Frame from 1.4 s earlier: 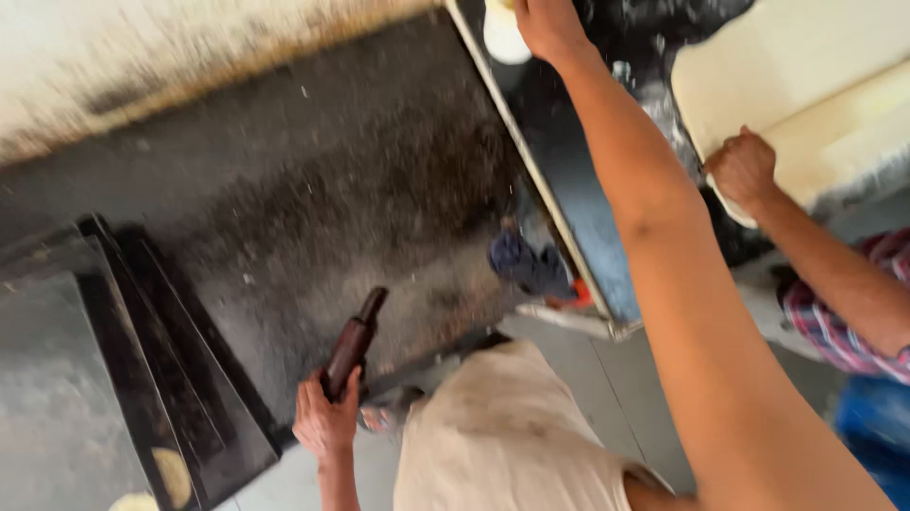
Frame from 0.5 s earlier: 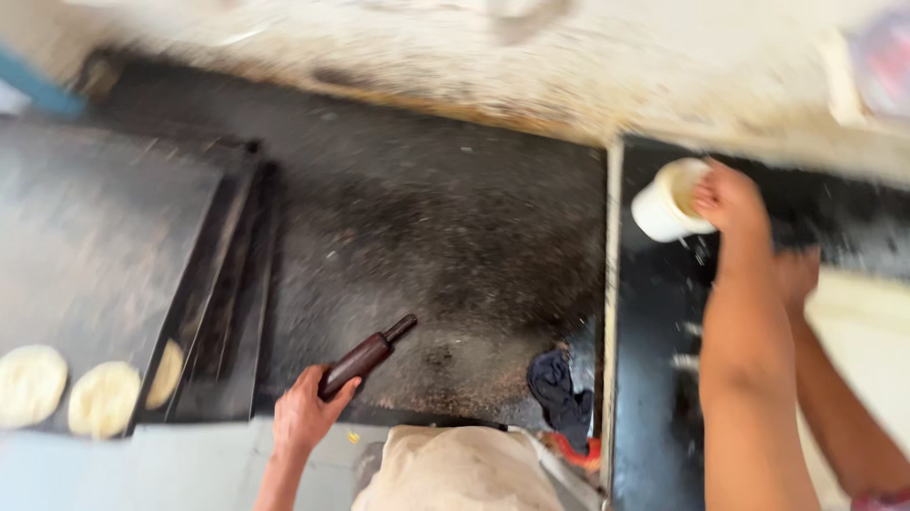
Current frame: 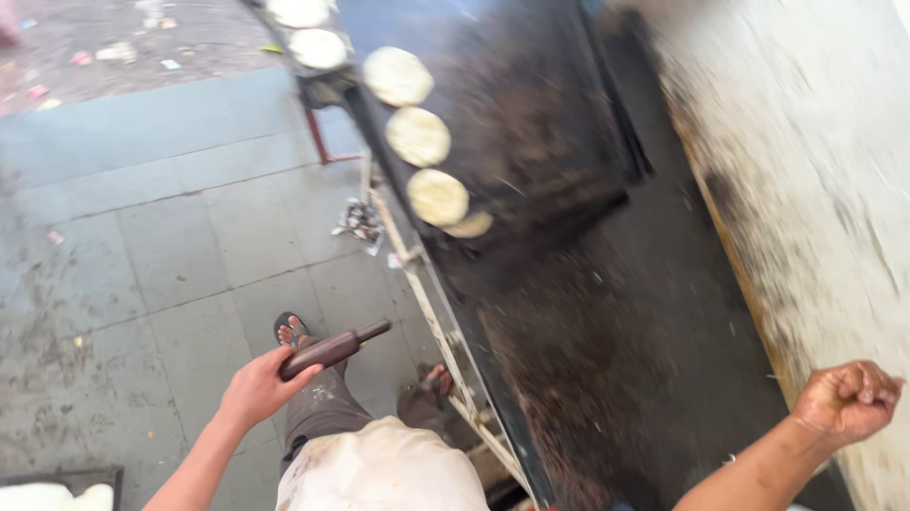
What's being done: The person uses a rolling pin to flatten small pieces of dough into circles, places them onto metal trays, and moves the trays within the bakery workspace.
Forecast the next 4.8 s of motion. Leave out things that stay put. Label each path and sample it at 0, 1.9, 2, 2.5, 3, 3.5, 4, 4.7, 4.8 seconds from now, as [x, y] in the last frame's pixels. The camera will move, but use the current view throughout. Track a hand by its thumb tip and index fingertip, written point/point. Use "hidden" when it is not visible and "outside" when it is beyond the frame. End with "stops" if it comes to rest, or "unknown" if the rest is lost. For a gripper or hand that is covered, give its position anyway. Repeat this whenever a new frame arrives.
dark wooden rolling pin: [321, 353] [197, 441] [212, 441] [213, 448] [230, 416] [261, 414] [99, 423] [18, 138] [29, 167]
square metal baking tray: hidden [150, 354] [161, 352] [139, 326] [155, 344] [205, 346] [138, 332] [90, 233] [81, 288]
batch of dough balls: hidden [90, 367] [90, 367] [90, 367] [90, 367] [150, 342] [64, 316] outside outside
left hand: [315, 370]/[295, 359] [208, 415]/[194, 445] [223, 416]/[202, 447] [221, 422]/[207, 451] [241, 398]/[243, 415] [269, 395]/[278, 409] [154, 349]/[163, 363] outside/[10, 156] [5, 186]/[22, 169]
right hand: outside/[891, 402] [118, 351]/[68, 321] unknown

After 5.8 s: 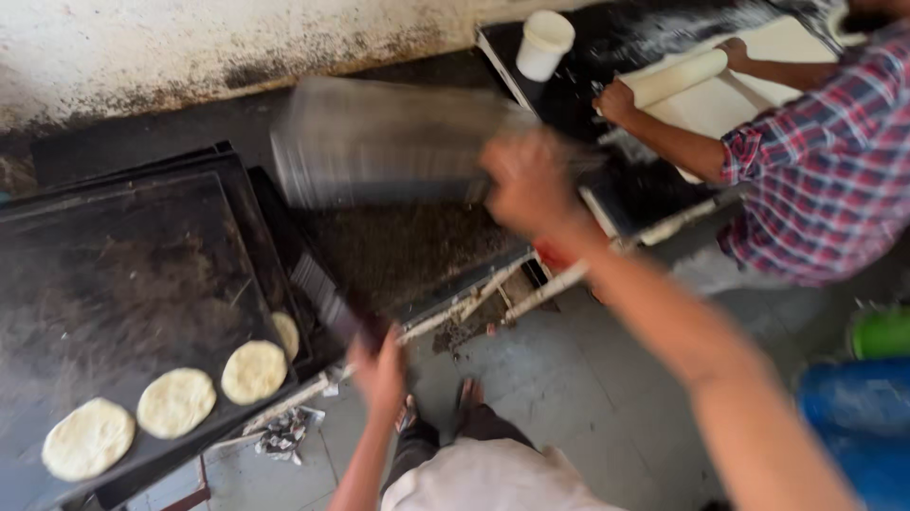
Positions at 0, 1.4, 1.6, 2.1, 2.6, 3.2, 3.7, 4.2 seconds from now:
dark wooden rolling pin: [353, 329] [244, 204] [232, 182] [223, 181] [332, 307] [425, 389] [577, 395] [580, 374]
square metal baking tray: [419, 145] [370, 117] [368, 115] [345, 84] [447, 193] [592, 351] outside outside
left hand: [393, 326]/[387, 337] [274, 202]/[274, 213] [253, 180]/[267, 192] [257, 188]/[251, 199] [360, 323]/[347, 321] [445, 415]/[438, 404] [576, 422]/[566, 406] [597, 399]/[579, 381]
right hand: [498, 191]/[498, 166] [491, 128]/[491, 151] [464, 105]/[475, 127] [450, 88]/[457, 110] [560, 196]/[571, 202] [767, 492]/[780, 479] outside outside

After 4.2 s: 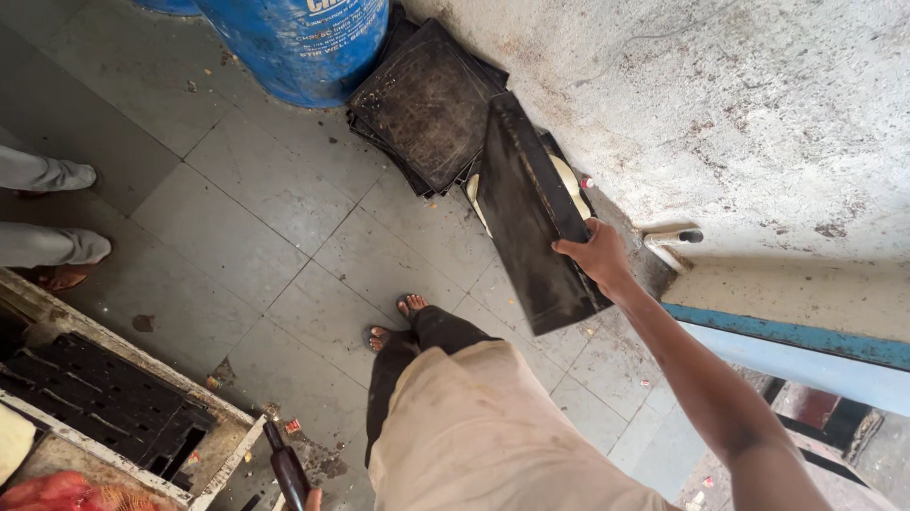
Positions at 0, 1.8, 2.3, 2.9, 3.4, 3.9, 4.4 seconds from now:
dark wooden rolling pin: [291, 478] outside outside outside outside outside outside
left hand: [318, 455]/[303, 465] outside outside outside outside outside outside
right hand: [556, 247]/[569, 237] [283, 334]/[283, 324] outside outside outside outside outside

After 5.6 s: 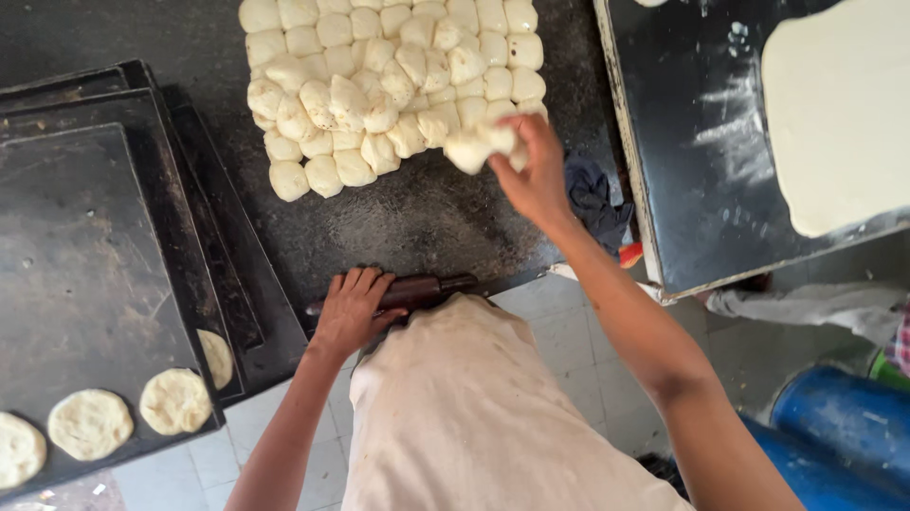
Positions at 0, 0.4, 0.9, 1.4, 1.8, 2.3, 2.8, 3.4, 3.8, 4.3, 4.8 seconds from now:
dark wooden rolling pin: [398, 294] [391, 267] [395, 261] [404, 265] [452, 231] [412, 245] [420, 282] [449, 253] [397, 253] [407, 262] [412, 258]
small dough piece: hidden [495, 180] [456, 242] [476, 248] [463, 231] [483, 216] [114, 376] [142, 407] stops
small dough piece: hidden hidden [553, 165] [553, 165] [553, 165] [553, 165] [553, 165] [553, 165] [553, 165] [501, 229] [482, 241]
small clump of dough balls: [481, 145] [543, 0] stops
left hand: [401, 310]/[387, 269] [403, 282]/[371, 258] [408, 280]/[377, 262] [418, 272]/[384, 265] [454, 234]/[415, 215] [432, 268]/[402, 265] [436, 279]/[415, 263] [448, 262]/[440, 252] [406, 290]/[374, 277] [416, 284]/[384, 271] [423, 282]/[389, 270]
right hand: [498, 151]/[497, 121] [504, 185]/[486, 157] [468, 249]/[454, 223] [459, 292]/[458, 235] [471, 170]/[468, 168] [492, 213]/[493, 198] [138, 343]/[127, 345] [134, 352]/[123, 346] [519, 175]/[529, 154] [494, 242]/[488, 207] [478, 292]/[467, 238]

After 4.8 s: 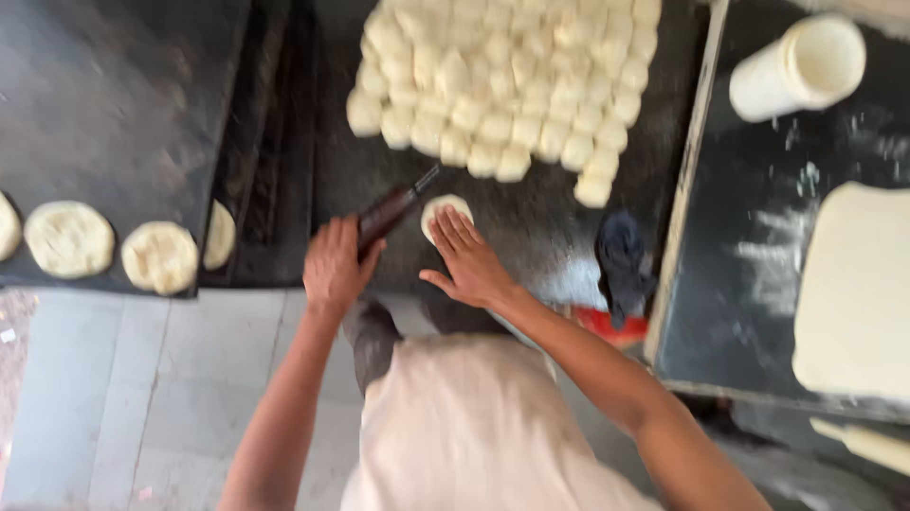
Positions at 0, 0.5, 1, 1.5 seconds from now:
dark wooden rolling pin: [381, 217] [441, 183] [387, 205] [395, 220]
small dough piece: [446, 220] [455, 216] [439, 221] [154, 181]
left hand: [382, 242]/[354, 218] [440, 204]/[414, 168] [379, 225]/[354, 208] [390, 242]/[381, 220]
right hand: [430, 271]/[436, 215] [484, 161]/[485, 159] [415, 207]/[416, 204] [176, 150]/[168, 146]

